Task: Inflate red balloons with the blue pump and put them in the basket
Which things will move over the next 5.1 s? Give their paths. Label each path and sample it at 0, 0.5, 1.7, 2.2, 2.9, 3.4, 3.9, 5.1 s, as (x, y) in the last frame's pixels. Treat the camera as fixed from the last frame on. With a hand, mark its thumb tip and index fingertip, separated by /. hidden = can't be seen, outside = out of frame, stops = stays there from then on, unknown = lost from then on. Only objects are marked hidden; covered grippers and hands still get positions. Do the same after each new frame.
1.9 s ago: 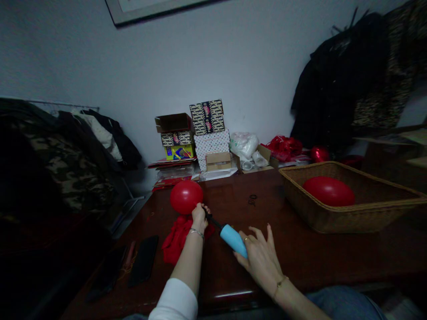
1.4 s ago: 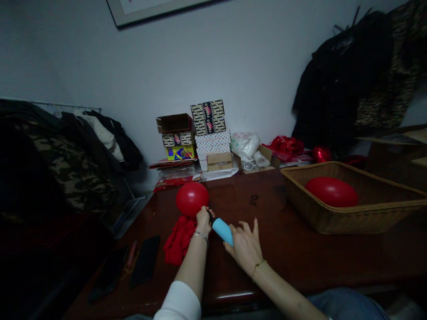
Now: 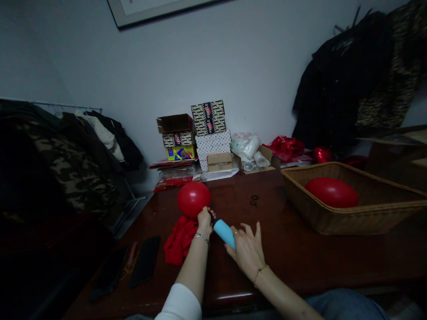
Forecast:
blue hand pump: (223, 230) (236, 242) (226, 231) (237, 242) (228, 233) (228, 233) (241, 245) (239, 244)
right hand: (228, 243)/(232, 227) (247, 260)/(246, 241) (232, 243)/(236, 227) (246, 260)/(247, 240) (234, 246)/(237, 229) (235, 248)/(237, 230) (253, 265)/(251, 245) (251, 264)/(250, 243)

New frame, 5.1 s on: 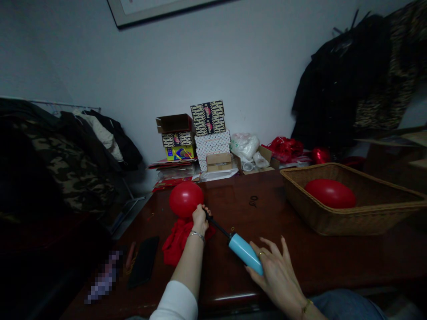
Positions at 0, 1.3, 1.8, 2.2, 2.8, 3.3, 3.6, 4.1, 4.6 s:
blue hand pump: (238, 244) (238, 245) (237, 242) (223, 230) (236, 243) (234, 240) (223, 230) (231, 236) (239, 243)
right hand: (250, 265)/(249, 244) (249, 264)/(249, 244) (246, 258)/(246, 241) (230, 242)/(233, 228) (247, 261)/(246, 241) (243, 256)/(242, 239) (228, 241)/(231, 227) (240, 251)/(240, 233) (248, 259)/(248, 241)

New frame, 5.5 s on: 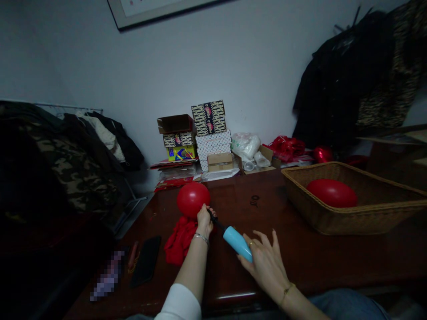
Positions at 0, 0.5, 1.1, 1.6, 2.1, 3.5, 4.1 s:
blue hand pump: (234, 238) (238, 242) (227, 232) (240, 244) (231, 233) (232, 235) (227, 231)
right hand: (242, 254)/(243, 237) (247, 258)/(247, 241) (233, 245)/(235, 229) (252, 261)/(251, 243) (238, 245)/(239, 231) (238, 248)/(240, 231) (234, 244)/(236, 229)

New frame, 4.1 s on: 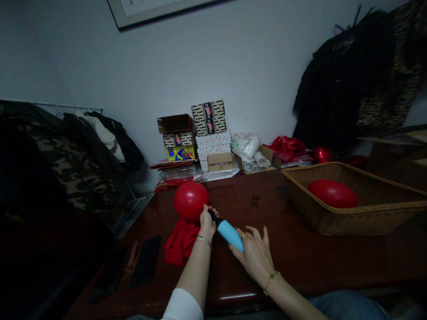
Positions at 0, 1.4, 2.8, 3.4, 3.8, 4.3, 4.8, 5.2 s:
red balloon: (191, 200) (193, 200) (192, 198) (188, 200) (195, 199) (196, 194) (201, 193) (201, 191)
blue hand pump: (228, 231) (227, 231) (226, 229) (245, 249) (230, 231) (229, 229) stops
right hand: (234, 244)/(237, 229) (233, 243)/(236, 228) (232, 241)/(235, 227) (259, 269)/(257, 250) (237, 242)/(239, 229) (233, 240)/(237, 226) stops

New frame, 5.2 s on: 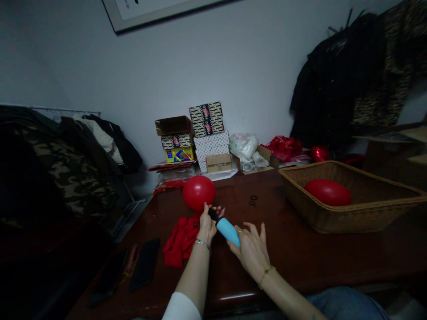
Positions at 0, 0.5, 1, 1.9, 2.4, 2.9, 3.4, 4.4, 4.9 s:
red balloon: (199, 193) (196, 199) (194, 199) (193, 195) (199, 199) (194, 202) (191, 203) (188, 200) (195, 200)
blue hand pump: (226, 228) (231, 238) (237, 243) (239, 247) (230, 234) (231, 237) (238, 243) (241, 249) (223, 228)
left hand: (206, 204)/(211, 207) (203, 204)/(206, 208) (204, 204)/(207, 208) (199, 203)/(202, 206) (206, 205)/(209, 209) (204, 205)/(206, 208) (202, 206)/(204, 209) (199, 203)/(200, 206) (205, 206)/(207, 209)
right hand: (232, 240)/(235, 228) (239, 251)/(241, 235) (248, 262)/(247, 241) (252, 267)/(250, 245) (239, 249)/(240, 232) (241, 255)/(242, 236) (249, 260)/(247, 240) (256, 271)/(253, 249) (230, 242)/(232, 226)

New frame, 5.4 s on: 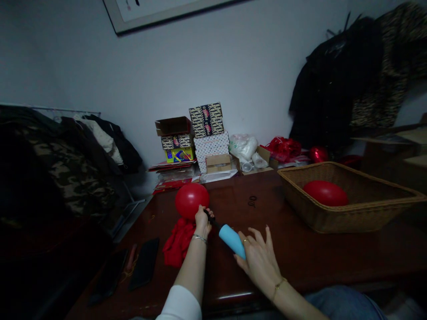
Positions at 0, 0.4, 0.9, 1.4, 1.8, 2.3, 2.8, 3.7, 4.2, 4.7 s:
red balloon: (192, 201) (189, 199) (196, 197) (186, 192) (192, 198) (195, 198) (190, 200) (186, 193) (191, 197) (191, 197)
blue hand pump: (230, 237) (239, 243) (220, 226) (238, 243) (226, 228) (230, 233) (237, 240) (236, 243) (222, 226) (228, 235)
right hand: (239, 252)/(239, 234) (252, 260)/(249, 241) (227, 239)/(230, 222) (252, 263)/(249, 241) (232, 242)/(234, 224) (239, 248)/(240, 229) (247, 256)/(246, 237) (249, 262)/(247, 240) (228, 239)/(231, 224) (237, 250)/(238, 231)

